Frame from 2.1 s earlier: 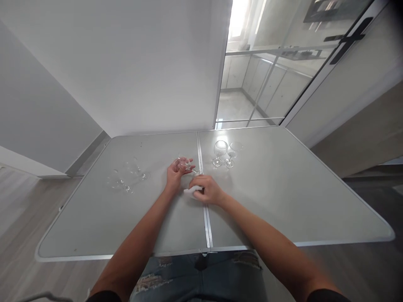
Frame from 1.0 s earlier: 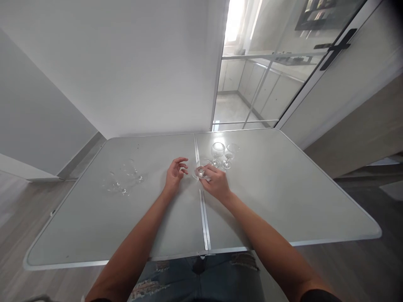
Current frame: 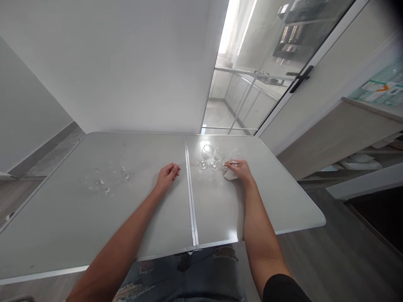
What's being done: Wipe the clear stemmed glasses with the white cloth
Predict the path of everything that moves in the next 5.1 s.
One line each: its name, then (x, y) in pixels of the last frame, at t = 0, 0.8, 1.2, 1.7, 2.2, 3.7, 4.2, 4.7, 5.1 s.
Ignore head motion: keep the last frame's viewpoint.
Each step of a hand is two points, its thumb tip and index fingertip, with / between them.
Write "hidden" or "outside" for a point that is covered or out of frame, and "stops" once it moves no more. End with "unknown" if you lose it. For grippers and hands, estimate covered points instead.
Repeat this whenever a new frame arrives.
white cloth: (230, 174) (228, 175) (229, 176) (233, 181) (234, 181) (189, 180) (189, 172) (183, 177) (186, 175)
clear stemmed glass: (122, 169) (122, 169) (122, 169) (122, 169) (122, 169) (162, 166) (171, 171) (156, 167) (157, 168)
left hand: (178, 166)/(180, 172) (179, 166)/(181, 173) (179, 166)/(181, 172) (157, 165)/(158, 167) (133, 157)/(128, 153) (175, 169)/(169, 166) (184, 179)/(175, 171) (168, 165)/(160, 164) (167, 164)/(161, 164)
right hand: (226, 165)/(226, 165) (224, 165)/(223, 167) (223, 166)/(223, 167) (225, 174)/(234, 172) (224, 174)/(232, 174) (194, 168)/(193, 169) (192, 174)/(193, 167) (190, 169)/(187, 177) (197, 165)/(191, 168)

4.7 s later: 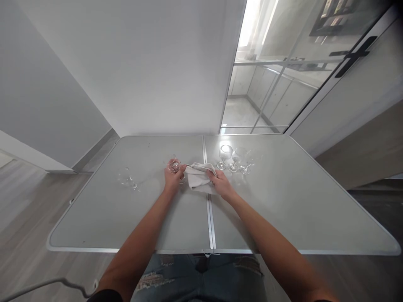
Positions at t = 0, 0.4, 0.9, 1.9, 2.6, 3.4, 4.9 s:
white cloth: (200, 177) (203, 175) (203, 175) (201, 191) (201, 183) (206, 165) (211, 174)
clear stemmed glass: (175, 167) (175, 167) (183, 168) (188, 170) (185, 170) (195, 173) (204, 175)
left hand: (186, 165)/(178, 164) (185, 164)/(179, 163) (196, 175)/(189, 168) (200, 177)/(194, 175) (193, 182)/(191, 173) (198, 181)/(192, 168) (203, 183)/(196, 180)
right hand: (207, 170)/(204, 177) (214, 165)/(209, 168) (212, 166)/(206, 170) (201, 180)/(202, 175) (215, 167)/(213, 169) (207, 175)/(212, 178) (216, 180)/(221, 177)

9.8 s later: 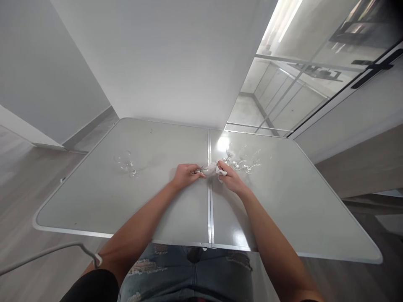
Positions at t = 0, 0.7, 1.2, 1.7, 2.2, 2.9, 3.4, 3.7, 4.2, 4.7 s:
white cloth: (216, 169) (217, 170) (217, 171) (222, 160) (217, 168) (214, 170) (208, 167) (215, 155) (218, 166) (214, 166)
clear stemmed glass: (207, 169) (208, 170) (208, 170) (204, 160) (210, 171) (210, 174) (203, 159) (204, 161) (210, 171) (207, 159)
left hand: (205, 174)/(199, 173) (206, 174)/(199, 173) (206, 175)/(199, 172) (202, 166)/(195, 166) (208, 176)/(198, 180) (207, 183)/(198, 182) (200, 161)/(195, 168) (201, 163)/(195, 170) (208, 176)/(201, 178) (202, 164)/(200, 168)
right hand: (221, 176)/(224, 174) (220, 177)/(224, 174) (221, 178)/(223, 175) (224, 164)/(228, 160) (229, 159)/(216, 160) (220, 169)/(210, 173) (209, 170)/(204, 160) (203, 175)/(202, 155) (224, 160)/(211, 164) (219, 162)/(213, 151)

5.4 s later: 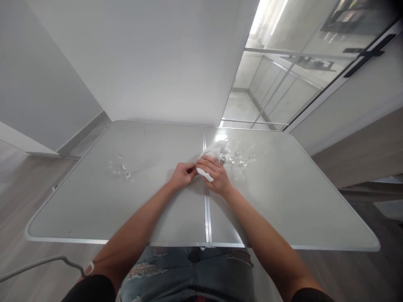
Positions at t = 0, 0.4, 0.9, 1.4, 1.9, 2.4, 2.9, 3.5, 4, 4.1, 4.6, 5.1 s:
white cloth: (208, 164) (215, 168) (215, 166) (202, 164) (214, 168) (213, 167) (205, 172) (204, 174) (203, 176) (201, 183) (202, 177) (198, 180)
clear stemmed glass: (202, 167) (208, 170) (208, 161) (197, 168) (207, 174) (200, 164) (195, 159) stops
left hand: (199, 170)/(193, 176) (203, 175)/(198, 177) (201, 167)/(201, 171) (200, 167)/(198, 169) (205, 178)/(202, 181) (200, 168)/(199, 162) (198, 165)/(193, 151) (195, 163)/(195, 155) (198, 170)/(194, 154) (196, 169)/(195, 155) (195, 168)/(194, 153) (192, 165)/(191, 152)
right hand: (200, 175)/(193, 167) (223, 156)/(207, 160) (222, 158)/(214, 156) (196, 175)/(191, 159) (211, 166)/(206, 169) (219, 158)/(211, 158) (201, 170)/(200, 169) (214, 159)/(205, 166) (199, 173)/(200, 168) (202, 172)/(200, 173) (199, 173)/(199, 171) (200, 174)/(200, 170)

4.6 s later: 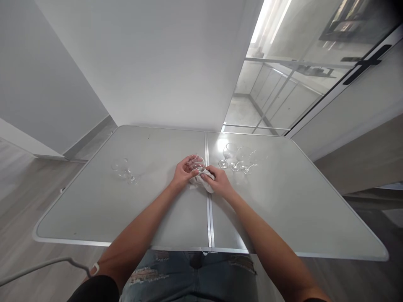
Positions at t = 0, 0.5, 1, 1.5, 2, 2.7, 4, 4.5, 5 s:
white cloth: (205, 181) (201, 184) (209, 193) (201, 181) (202, 176) (202, 178) (203, 189) (208, 193) (200, 180)

